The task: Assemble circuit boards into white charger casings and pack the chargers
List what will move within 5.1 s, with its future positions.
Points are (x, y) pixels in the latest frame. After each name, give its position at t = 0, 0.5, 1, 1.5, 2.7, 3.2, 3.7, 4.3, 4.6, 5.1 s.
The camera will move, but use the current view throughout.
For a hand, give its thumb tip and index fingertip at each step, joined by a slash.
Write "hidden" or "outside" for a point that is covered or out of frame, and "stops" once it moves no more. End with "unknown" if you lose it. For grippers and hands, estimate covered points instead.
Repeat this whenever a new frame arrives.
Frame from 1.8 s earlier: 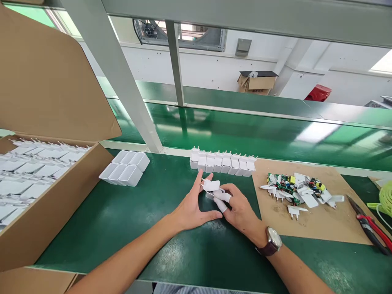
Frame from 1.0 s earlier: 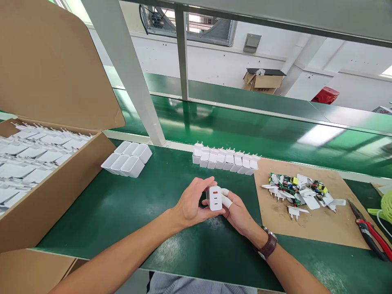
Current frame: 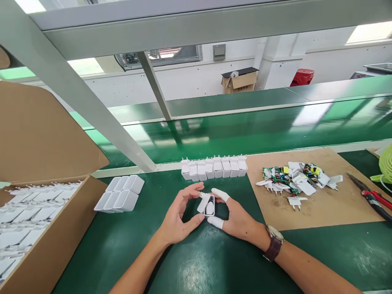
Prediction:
white charger with plug cap: (208, 205) (207, 204) (207, 204) (173, 176) (180, 181) (180, 181) hidden hidden hidden hidden
cardboard box of chargers: (40, 216) (40, 216) (40, 216) (40, 216) (40, 216) (40, 216) outside outside outside hidden
left hand: (202, 214)/(199, 196) (210, 214)/(215, 208) (209, 219)/(209, 214) (177, 179)/(172, 177) (69, 235)/(55, 206) outside outside outside unknown
right hand: (210, 220)/(211, 190) (210, 219)/(210, 188) (209, 220)/(210, 189) (212, 220)/(208, 195) (215, 224)/(208, 205) unknown

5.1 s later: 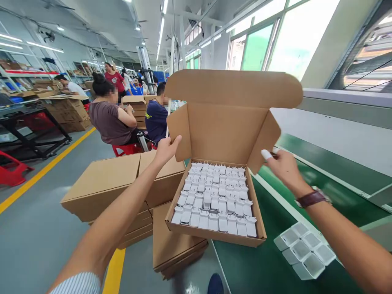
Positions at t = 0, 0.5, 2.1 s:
left hand: (184, 136)/(181, 139) (185, 149)/(185, 154) (174, 184)/(183, 162)
right hand: (262, 151)/(261, 152) (261, 171)/(260, 172) (260, 205)/(255, 191)

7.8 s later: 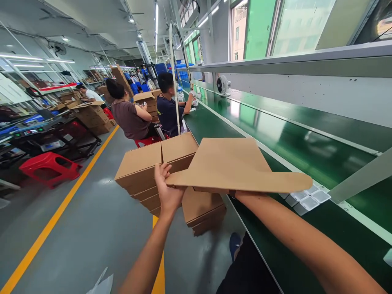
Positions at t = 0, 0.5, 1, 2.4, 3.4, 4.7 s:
cardboard box of chargers: (228, 166) (229, 169) (227, 171) (226, 170) (223, 159) (225, 159)
left hand: (186, 175)/(156, 159) (196, 175)/(194, 162) (179, 169)/(185, 168) (199, 198)/(207, 177) (196, 166)/(193, 162) (195, 163)/(196, 157)

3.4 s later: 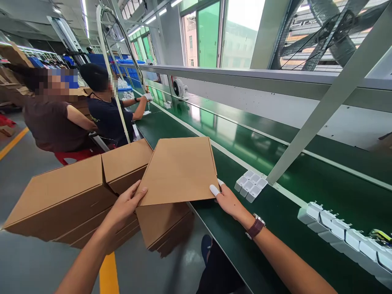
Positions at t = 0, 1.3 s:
left hand: (148, 185)/(146, 179) (148, 181)/(150, 172)
right hand: (212, 186)/(210, 178) (219, 193)/(213, 169)

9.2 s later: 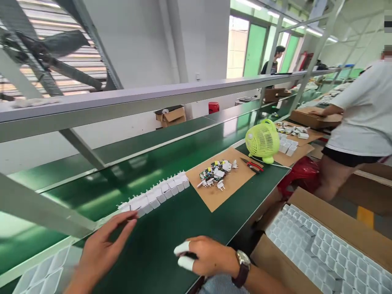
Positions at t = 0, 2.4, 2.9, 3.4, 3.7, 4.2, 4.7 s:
empty white charger casing: hidden hidden hidden (165, 212) (162, 221) (163, 226) (159, 226)
circuit board with plug cap: hidden hidden hidden (211, 165) (186, 215) (181, 211) (169, 219)
right hand: (180, 265)/(171, 259) (213, 168)/(213, 166) (216, 162)/(214, 160) (212, 170)/(207, 153) (194, 218)/(183, 212) (188, 213)/(178, 204) (179, 220)/(163, 212)

